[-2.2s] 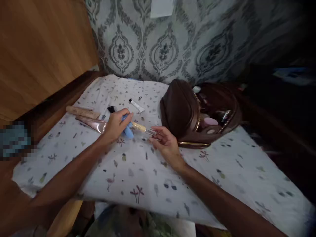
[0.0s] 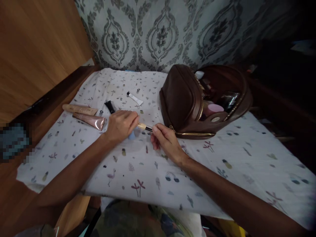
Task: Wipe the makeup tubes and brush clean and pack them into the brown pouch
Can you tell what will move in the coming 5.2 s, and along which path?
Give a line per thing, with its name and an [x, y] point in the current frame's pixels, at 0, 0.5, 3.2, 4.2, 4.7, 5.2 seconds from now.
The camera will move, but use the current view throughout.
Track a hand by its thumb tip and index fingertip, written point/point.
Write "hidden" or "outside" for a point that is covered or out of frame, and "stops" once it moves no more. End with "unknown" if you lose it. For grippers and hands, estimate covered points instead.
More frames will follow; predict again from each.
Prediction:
blue cleaning cloth: [131, 135] [116, 114] hidden hidden hidden hidden
cream-yellow makeup tube: [141, 126] [134, 122] [150, 111] [230, 73] [218, 74] [204, 81]
left hand: [138, 116]/[134, 122] [117, 99]/[117, 102] unknown
right hand: [151, 126]/[153, 138] [152, 126]/[154, 131] [152, 130]/[154, 126] [225, 105]/[221, 109] [227, 87]/[223, 80] [211, 85]/[208, 84]

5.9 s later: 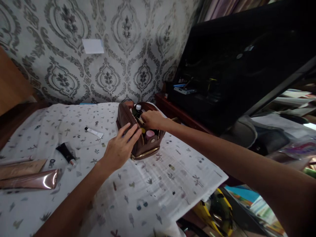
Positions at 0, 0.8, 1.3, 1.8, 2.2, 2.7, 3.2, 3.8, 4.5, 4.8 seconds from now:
blue cleaning cloth: hidden hidden [118, 147] [94, 147] [104, 153] [93, 161] [94, 174] [116, 170] [104, 169] [103, 167]
white makeup tube with black cap: [94, 132] [94, 132] [94, 132] [99, 134] [104, 135] [105, 160] [100, 173] [102, 176] [103, 178] [102, 176]
left hand: [129, 140]/[140, 131] [130, 139]/[141, 130] [114, 133]/[122, 122] [98, 137]/[94, 135] [106, 139]/[103, 146] [88, 152]/[90, 145] [95, 155]/[94, 155] [116, 176]/[114, 170] [102, 163]/[97, 168] [100, 162]/[96, 168]
right hand: [145, 124]/[143, 121] [144, 112]/[143, 115] [130, 166]/[133, 173] [109, 165]/[115, 172] [113, 162]/[112, 152] [105, 172]/[109, 174] [101, 192]/[105, 187] [107, 183]/[113, 181] [109, 181]/[114, 183] [108, 184]/[111, 168]

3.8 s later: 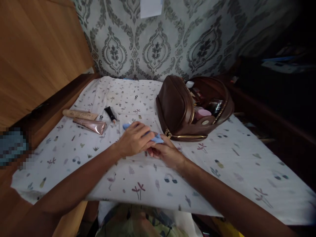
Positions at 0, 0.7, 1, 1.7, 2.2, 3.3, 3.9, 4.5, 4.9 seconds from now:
blue cleaning cloth: [154, 138] [141, 133] [141, 132] [141, 132] [142, 133] [142, 134] [158, 142] [131, 129] [142, 146]
white makeup tube with black cap: [140, 137] [141, 140] [140, 138] [140, 139] [140, 139] [140, 139] [145, 130] [150, 120] [141, 122]
left hand: [154, 141]/[150, 138] [141, 127]/[135, 131] [140, 125]/[134, 131] [141, 127]/[134, 132] [141, 126]/[134, 131] [142, 127]/[135, 133] [153, 136]/[151, 137] [131, 112]/[130, 119] [152, 125]/[147, 126]
right hand: [146, 143]/[149, 146] [145, 145]/[148, 148] [144, 146]/[148, 135] [147, 145]/[150, 143] [147, 144]/[149, 144] [146, 145]/[149, 145] [152, 142]/[155, 148] [166, 126]/[162, 132] [154, 135]/[153, 143]

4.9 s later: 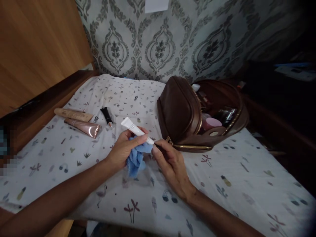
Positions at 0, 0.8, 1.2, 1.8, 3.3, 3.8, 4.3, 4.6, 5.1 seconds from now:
blue cleaning cloth: [137, 158] [147, 150] [142, 150] [146, 145] [144, 146] [146, 148] [147, 148] [142, 144] [145, 146]
white makeup tube with black cap: [137, 130] [159, 128] [150, 124] [162, 131] [174, 137] [175, 137] [173, 132] [175, 138] [172, 128]
left hand: [150, 134]/[145, 133] [157, 146]/[159, 143] [147, 130]/[151, 136] [154, 141]/[158, 136] [153, 146]/[148, 143] [150, 137]/[154, 141] [155, 147]/[150, 142] [151, 139]/[146, 138] [154, 148]/[147, 142]
right hand: [153, 145]/[151, 153] [147, 148]/[148, 164] [138, 158]/[150, 168] [152, 146]/[152, 136] [171, 137]/[168, 146] [175, 135]/[169, 143] [157, 147]/[154, 138] [156, 149]/[156, 145] [161, 147]/[158, 142]

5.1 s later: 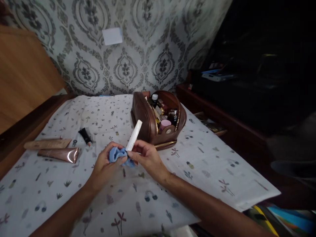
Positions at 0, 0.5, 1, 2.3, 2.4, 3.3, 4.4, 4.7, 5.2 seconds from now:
blue cleaning cloth: [119, 156] [122, 157] [123, 158] hidden hidden [123, 157] [123, 157] [123, 157] [113, 146]
white makeup tube with black cap: [134, 136] [154, 118] [176, 84] [159, 120] stops
right hand: [125, 154]/[128, 150] [151, 134]/[153, 135] [182, 98]/[186, 92] [158, 114]/[155, 113] [159, 114]/[156, 113] [158, 113]/[156, 116] [162, 106]/[160, 111] [155, 90]/[158, 94] [116, 152]/[129, 161]

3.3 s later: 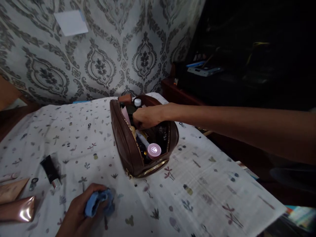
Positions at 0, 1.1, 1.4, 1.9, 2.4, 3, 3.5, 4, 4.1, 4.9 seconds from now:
blue cleaning cloth: [99, 202] [99, 203] [98, 203] [80, 194] [49, 162] [65, 181] [66, 203] [33, 205] [36, 201] [56, 211]
black makeup tube: [51, 170] [51, 170] [51, 170] [51, 170] [51, 177] [75, 190] [74, 179] [69, 196] [67, 194] [59, 199]
left hand: [106, 197]/[106, 196] [105, 197]/[105, 194] [105, 198]/[105, 196] [85, 191]/[86, 186] [53, 164]/[49, 160] [75, 183]/[72, 168] [71, 200]/[83, 186] [39, 190]/[48, 184] [37, 186]/[48, 183] unknown
right hand: [141, 127]/[139, 129] [144, 120]/[142, 126] [127, 107]/[133, 110] [73, 226]/[102, 224] [61, 209]/[71, 200] [59, 228]/[73, 202] [72, 212]/[79, 179] [74, 227]/[82, 202] [67, 232]/[87, 211] outside/[82, 211]

